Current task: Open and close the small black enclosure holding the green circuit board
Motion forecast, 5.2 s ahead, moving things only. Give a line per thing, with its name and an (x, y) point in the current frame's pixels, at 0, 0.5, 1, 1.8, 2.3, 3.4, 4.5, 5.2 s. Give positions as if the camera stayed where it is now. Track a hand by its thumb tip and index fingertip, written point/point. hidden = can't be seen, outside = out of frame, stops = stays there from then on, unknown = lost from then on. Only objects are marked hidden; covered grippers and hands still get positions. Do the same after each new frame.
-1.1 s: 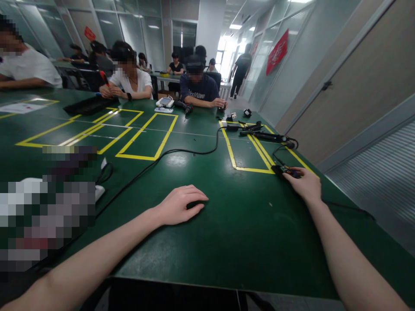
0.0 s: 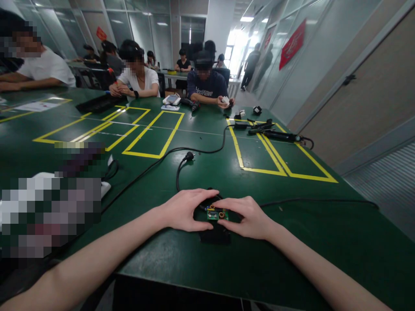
black enclosure base: (215, 236) (215, 236) (211, 221) (219, 216) (219, 216) (215, 209) stops
green circuit board with power cord: (217, 213) (215, 208) (215, 204) (214, 196) (220, 211) (215, 205) stops
left hand: (211, 230)/(219, 195) (211, 213)/(218, 196) (209, 205)/(211, 199) (206, 194)/(203, 194) (212, 213)/(207, 212) (201, 203)/(205, 204) stops
right hand: (219, 219)/(211, 209) (220, 229)/(212, 198) (221, 211)/(212, 201) (232, 189)/(245, 201) (232, 199)/(251, 209) (227, 200)/(228, 211) (225, 196)/(227, 207) (223, 197)/(224, 205)

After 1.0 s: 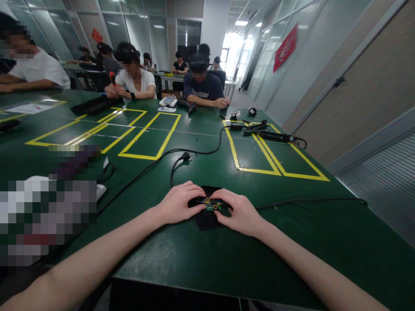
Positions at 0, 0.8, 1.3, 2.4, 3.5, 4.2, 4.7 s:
black enclosure base: (207, 221) (216, 216) (216, 216) (212, 210) stops
green circuit board with power cord: (212, 205) (211, 196) (217, 212) (212, 206) stops
left hand: (206, 206)/(207, 199) (203, 195)/(200, 195) (209, 213)/(204, 213) (197, 204)/(201, 205) (196, 203)/(200, 204) (196, 202)/(200, 203) (196, 203)/(198, 208)
right hand: (217, 212)/(209, 202) (228, 189)/(241, 201) (229, 199)/(247, 209) (223, 201)/(225, 212) (221, 196)/(223, 208) (219, 198)/(221, 205) (222, 196)/(217, 192)

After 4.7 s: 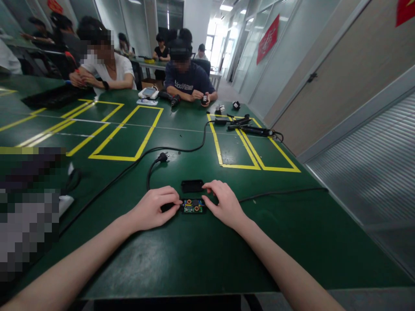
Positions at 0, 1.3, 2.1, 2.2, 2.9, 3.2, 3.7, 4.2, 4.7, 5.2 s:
black enclosure lid: (193, 186) (193, 199) (193, 206) (193, 206) (195, 207) (194, 205) (195, 206) (195, 206) (196, 199) (190, 202)
left hand: (178, 206)/(181, 210) (184, 215)/(192, 191) (187, 215)/(192, 204) (189, 214)/(195, 201) (192, 212)/(193, 202) (192, 213)/(196, 198) (192, 213)/(200, 199) (193, 213)/(200, 199) (194, 210)/(196, 190) (193, 209)/(190, 200)
right hand: (204, 196)/(200, 192) (201, 204)/(199, 200) (200, 215)/(198, 205) (199, 217)/(197, 204) (195, 215)/(190, 203) (196, 213)/(190, 202) (195, 212)/(192, 202) (195, 213)/(193, 204) (197, 208)/(197, 195) (200, 212)/(192, 200)

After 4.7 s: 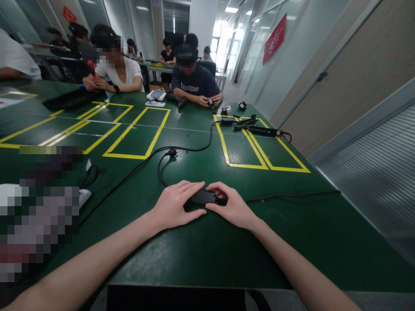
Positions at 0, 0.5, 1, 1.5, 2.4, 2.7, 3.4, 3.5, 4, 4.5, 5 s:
black enclosure lid: (204, 196) (198, 199) (200, 200) (202, 202) (289, 151) (290, 158) (291, 169) stops
black enclosure base: (204, 201) (199, 204) (200, 205) (203, 208) (289, 157) (289, 162) (290, 173) (290, 172) (284, 175) stops
left hand: (202, 206)/(204, 187) (201, 205)/(199, 197) (202, 209)/(200, 196) (203, 211)/(199, 201) (196, 209)/(203, 205) (195, 208)/(201, 207) (195, 208)/(201, 208) (195, 208)/(201, 208) (195, 209)/(199, 210) stops
right hand: (206, 205)/(206, 192) (208, 209)/(200, 197) (206, 209)/(202, 201) (205, 214)/(201, 203) (291, 152)/(283, 160) unknown

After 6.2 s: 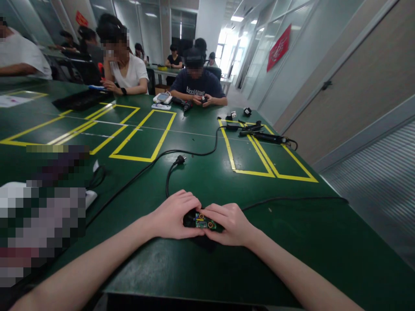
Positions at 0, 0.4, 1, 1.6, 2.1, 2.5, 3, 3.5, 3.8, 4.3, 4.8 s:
black enclosure lid: (196, 212) (199, 190) (203, 194) stops
black enclosure base: (203, 238) (204, 239) (203, 235) (206, 226) (206, 222) (206, 222) (208, 223) (204, 213) stops
green circuit board with power cord: (206, 222) (210, 213) (207, 216) (208, 212) (206, 207) (208, 215) (209, 218) (205, 209) stops
left hand: (205, 234)/(198, 217) (203, 237)/(210, 197) (201, 214)/(208, 199) (199, 212)/(204, 208) (198, 203)/(201, 201) (198, 210)/(200, 212) (196, 218)/(196, 220) (193, 208)/(193, 209) (192, 206)/(193, 207) stops
right hand: (203, 228)/(196, 215) (207, 219)/(199, 201) (207, 221)/(200, 207) (210, 217)/(205, 208) (212, 206)/(207, 195) (218, 213)/(217, 216) (217, 220)/(215, 221) (214, 211)/(213, 211) (216, 209)/(214, 209) (213, 210)/(212, 211) (212, 209)/(210, 210)

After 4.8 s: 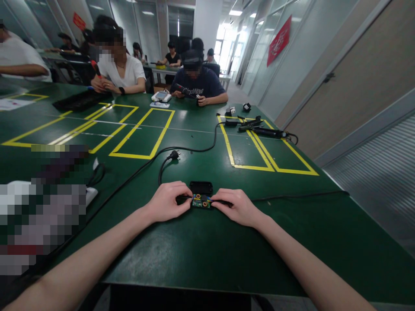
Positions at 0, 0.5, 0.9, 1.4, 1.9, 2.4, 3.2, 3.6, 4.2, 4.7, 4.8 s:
black enclosure lid: (201, 187) (201, 187) (201, 187) (201, 188) (204, 189) (203, 201) (203, 204) (204, 201) (203, 201) (207, 204) (207, 204)
left hand: (189, 199)/(191, 201) (194, 198)/(192, 203) (194, 197)/(193, 200) (194, 198)/(197, 194) (194, 200)/(198, 200) (193, 204)/(197, 199) (199, 211)/(198, 204) (200, 207)/(198, 201) (201, 208)/(205, 196) (197, 206)/(210, 199) (198, 206)/(210, 199)
right hand: (211, 203)/(209, 204) (213, 197)/(213, 203) (211, 198)/(216, 203) (210, 197)/(206, 189) (215, 194)/(210, 188) (209, 211)/(204, 202) (205, 214)/(200, 202) (204, 209)/(200, 198) (205, 209)/(201, 199) (208, 216)/(211, 205) (206, 216)/(212, 205)

